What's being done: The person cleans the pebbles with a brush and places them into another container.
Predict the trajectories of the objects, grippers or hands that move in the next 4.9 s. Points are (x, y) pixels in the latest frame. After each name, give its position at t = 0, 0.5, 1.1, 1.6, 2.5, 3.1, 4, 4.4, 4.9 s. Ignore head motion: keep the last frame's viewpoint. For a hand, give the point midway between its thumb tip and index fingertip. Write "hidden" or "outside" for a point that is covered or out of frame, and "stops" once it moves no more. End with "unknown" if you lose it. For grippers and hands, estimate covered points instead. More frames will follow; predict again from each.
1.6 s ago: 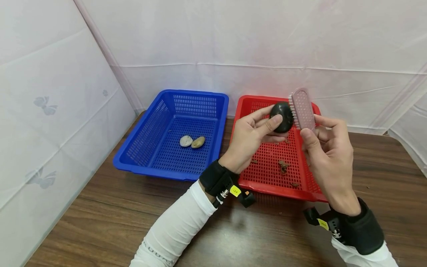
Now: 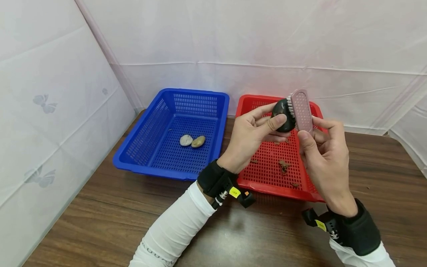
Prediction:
dark green-black pebble: (284, 116) (277, 113) (261, 98) (259, 94) (275, 113) (275, 125) (269, 127) stops
pink scrub brush: (304, 119) (295, 122) (279, 129) (281, 128) (297, 121) (296, 121) (293, 124) (285, 126) (289, 125)
left hand: (278, 110) (274, 109) (254, 95) (249, 90) (269, 101) (277, 116) (268, 117) stops
right hand: (301, 125) (290, 130) (276, 137) (278, 136) (295, 127) (294, 128) (290, 130) stops

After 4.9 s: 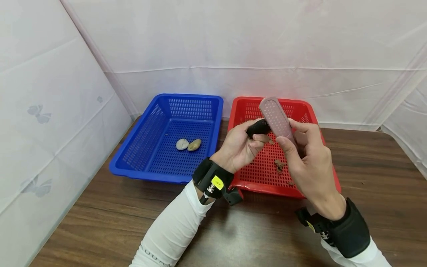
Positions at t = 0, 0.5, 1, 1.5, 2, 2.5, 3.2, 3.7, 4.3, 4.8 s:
dark green-black pebble: (258, 128) (263, 127) (263, 126) (261, 128) (257, 129) (259, 129) (261, 129) (266, 123) (272, 115) (271, 115)
pink scrub brush: (280, 125) (285, 122) (285, 122) (282, 123) (274, 127) (277, 125) (280, 123) (291, 119) (300, 115) (294, 118)
left hand: (259, 119) (260, 120) (261, 119) (262, 123) (256, 121) (259, 125) (261, 126) (263, 114) (268, 107) (269, 110)
right hand: (278, 131) (283, 129) (283, 129) (281, 129) (274, 133) (277, 132) (282, 130) (291, 125) (299, 122) (293, 124)

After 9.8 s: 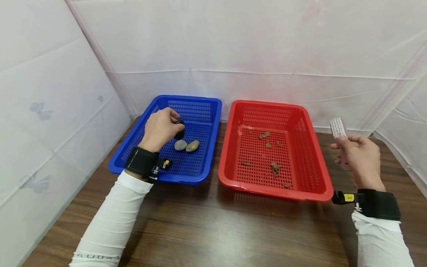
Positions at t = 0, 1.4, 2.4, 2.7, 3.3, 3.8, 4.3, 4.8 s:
dark green-black pebble: (179, 129) (168, 137) (166, 140) (166, 139) (168, 138) (168, 139) stops
pink scrub brush: (341, 141) (343, 157) (342, 160) (341, 161) stops
left hand: (174, 122) (165, 132) (165, 134) stops
right hand: (334, 137) (338, 156) (337, 159) (339, 160) (341, 163) (345, 163) (346, 163) unknown

